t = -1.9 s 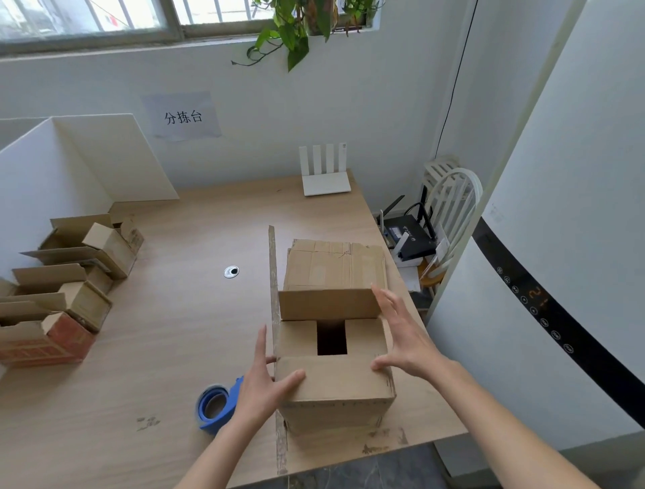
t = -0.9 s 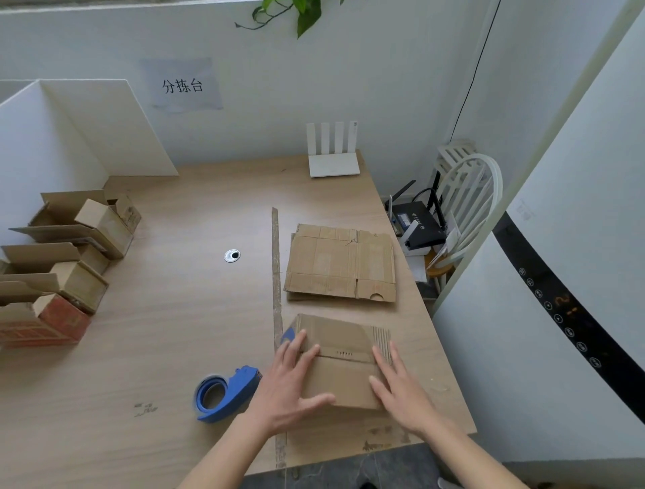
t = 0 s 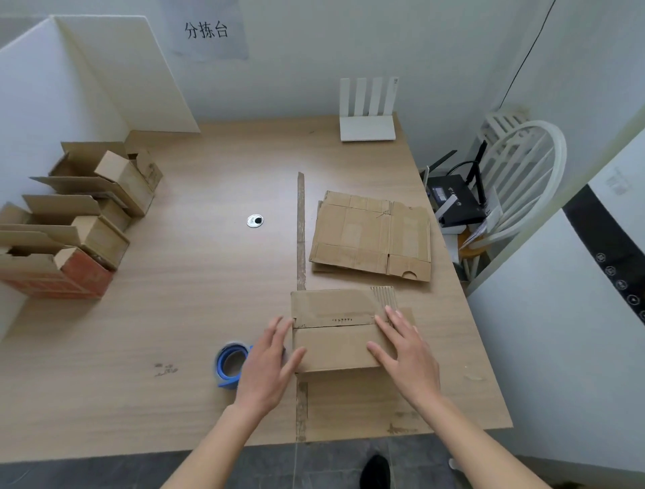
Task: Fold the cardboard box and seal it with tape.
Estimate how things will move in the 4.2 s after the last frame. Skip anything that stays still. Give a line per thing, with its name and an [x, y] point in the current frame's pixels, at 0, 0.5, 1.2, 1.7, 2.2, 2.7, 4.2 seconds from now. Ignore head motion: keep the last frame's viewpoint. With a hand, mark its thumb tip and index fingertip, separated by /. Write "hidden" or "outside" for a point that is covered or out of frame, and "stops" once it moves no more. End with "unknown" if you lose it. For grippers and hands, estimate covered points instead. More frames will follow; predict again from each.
cardboard box with blue print: [345, 334] [355, 342] stops
blue tape dispenser: [232, 364] [250, 353] [363, 317] [362, 314] [355, 317] [355, 321] [365, 318]
left hand: [303, 349]/[290, 317] [262, 352]/[247, 334] [371, 305]/[356, 304] [369, 303]/[355, 300] [361, 309]/[352, 300] [365, 310]/[352, 300] [377, 307]/[356, 303]
right hand: [369, 341]/[378, 311] [368, 340]/[376, 312] [392, 317]/[380, 315] [376, 316]/[363, 313] [371, 323]/[368, 319] [369, 323]/[367, 328] [399, 312]/[408, 311]

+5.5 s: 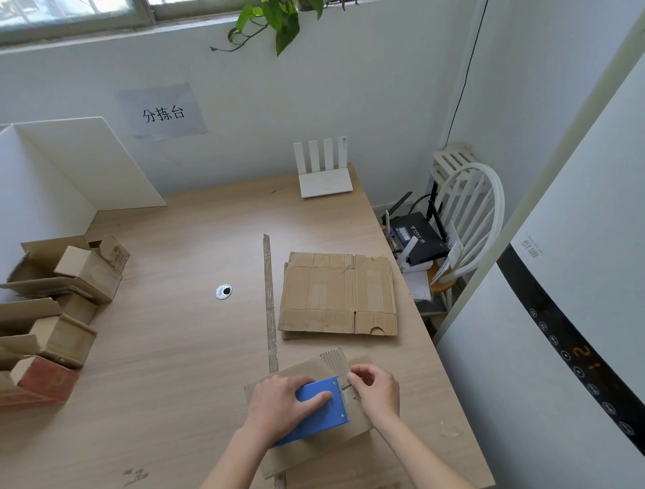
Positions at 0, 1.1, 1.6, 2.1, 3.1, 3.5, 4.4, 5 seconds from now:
cardboard box with blue print: [314, 413] [284, 421] [285, 419] [288, 418] [286, 419] [307, 424] [291, 404] [293, 396]
blue tape dispenser: [313, 410] [202, 465] [220, 455] [205, 464] [187, 459] [187, 459] [187, 459] [198, 451]
left hand: [327, 390]/[316, 382] [211, 442]/[205, 441] [224, 435]/[222, 428] [212, 442]/[203, 451] [261, 423]/[230, 408] [262, 414]/[241, 390] [251, 403]/[242, 377] [217, 454]/[207, 418]
right hand: [350, 376]/[351, 371] [345, 377]/[350, 372] [345, 380]/[351, 374] [344, 378]/[350, 372] [341, 387]/[348, 380] [354, 420]/[363, 407] [302, 465]/[296, 428] [290, 458]/[289, 422]

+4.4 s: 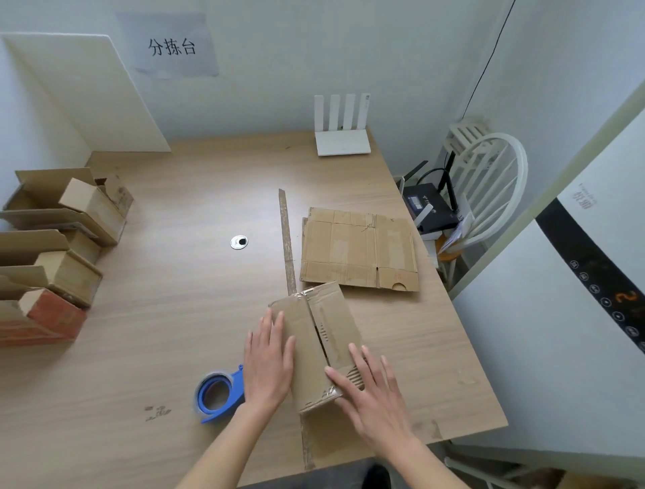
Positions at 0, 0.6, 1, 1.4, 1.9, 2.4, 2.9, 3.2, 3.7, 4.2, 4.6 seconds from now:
blue tape dispenser: [222, 394] [231, 385] [233, 377] [236, 374] [233, 416] [255, 408] [263, 397] [263, 397] [228, 407] [215, 409] [231, 384]
left hand: [288, 341]/[275, 317] [246, 391]/[234, 357] [247, 370]/[245, 335] [260, 360]/[259, 321] [255, 390]/[252, 373] [273, 381]/[265, 375] [278, 378]/[266, 370] [278, 377]/[265, 368] [245, 392]/[238, 376] [257, 378]/[241, 389] [250, 400]/[234, 369]
right hand: [340, 399]/[333, 366] [329, 392]/[325, 360] [284, 335]/[293, 316] [289, 339]/[290, 335] [375, 364]/[377, 366] [387, 362]/[386, 362] [370, 367]/[370, 369] [364, 350]/[383, 332] [311, 363]/[342, 324] stops

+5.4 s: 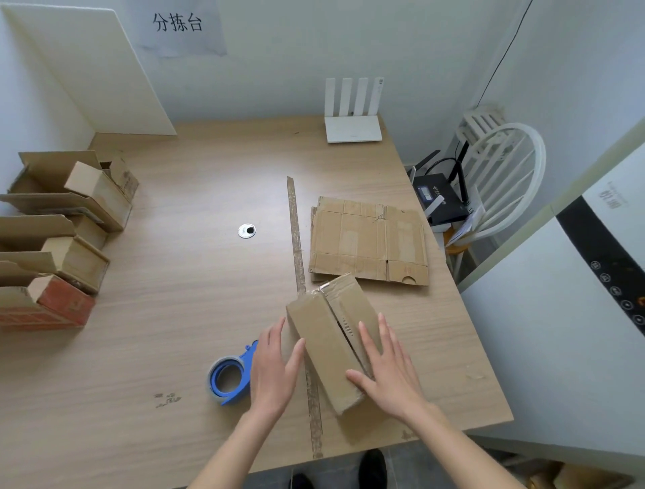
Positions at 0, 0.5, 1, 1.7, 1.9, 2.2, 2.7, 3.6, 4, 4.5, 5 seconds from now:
cardboard box with blue print: [338, 341] [377, 333] [362, 339] [350, 331] stops
blue tape dispenser: [232, 376] [232, 376] [232, 376] [232, 376] [246, 364] [253, 351] [266, 322] [252, 364] [270, 379] [283, 379] [279, 383]
left hand: [305, 337]/[285, 314] [359, 366]/[351, 324] [352, 382]/[340, 328] [305, 353]/[287, 332] [267, 370]/[238, 345] [265, 348]/[255, 325] [280, 320]/[280, 286] [279, 352]/[279, 335] [292, 364]/[287, 358] [302, 364]/[291, 350] [297, 365]/[287, 350]
right hand: [350, 374]/[365, 321] [415, 357]/[449, 331] [392, 327]/[411, 300] [372, 335]/[383, 303] [374, 333]/[386, 303] [368, 321]/[377, 291] [298, 290]/[297, 279] [398, 342]/[396, 343] [411, 360]/[411, 359] [398, 362]/[400, 358] [327, 355]/[372, 316]

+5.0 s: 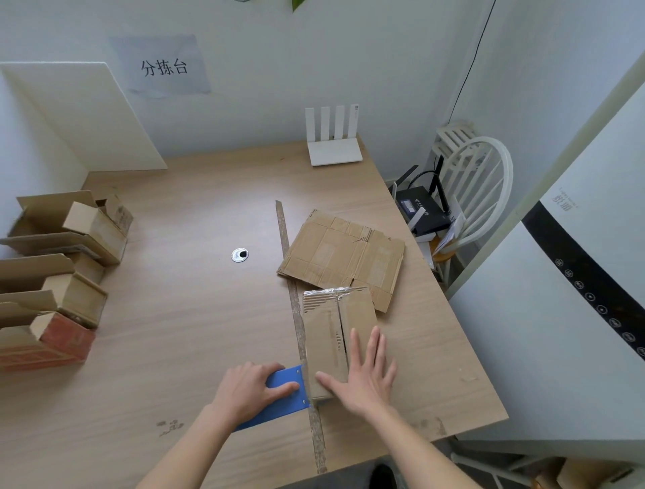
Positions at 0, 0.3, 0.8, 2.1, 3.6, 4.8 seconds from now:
cardboard box with blue print: [340, 341] [338, 342] [337, 341] [341, 344] [172, 186] outside
blue tape dispenser: [275, 397] [260, 398] [255, 381] [250, 375] stops
left hand: [291, 380]/[282, 366] [279, 384]/[256, 381] [268, 383]/[261, 361] [356, 392]/[308, 337] [84, 248]/[52, 193] outside
right hand: [320, 367]/[360, 327] [316, 371]/[354, 328] [317, 374]/[355, 329] [352, 385]/[379, 340] [229, 205]/[234, 157] outside

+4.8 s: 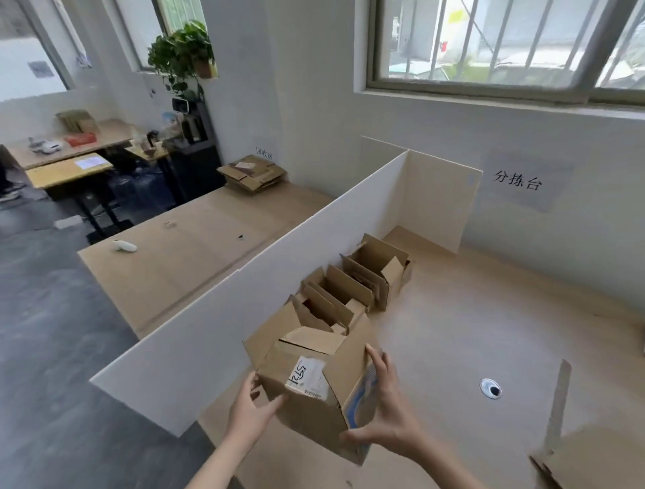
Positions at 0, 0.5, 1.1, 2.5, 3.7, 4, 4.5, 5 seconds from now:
cardboard box with blue print: [314, 378] [282, 358] [286, 354] [331, 386] stops
flattened plain cardboard box: [600, 462] [600, 462] [600, 462] [600, 462] outside outside outside outside
left hand: [287, 395]/[254, 370] [275, 376]/[273, 350] [277, 378]/[278, 354] outside outside/[618, 446] outside outside outside
right hand: [336, 428]/[365, 343] [290, 407]/[318, 346] [291, 394]/[326, 356] outside outside outside outside outside

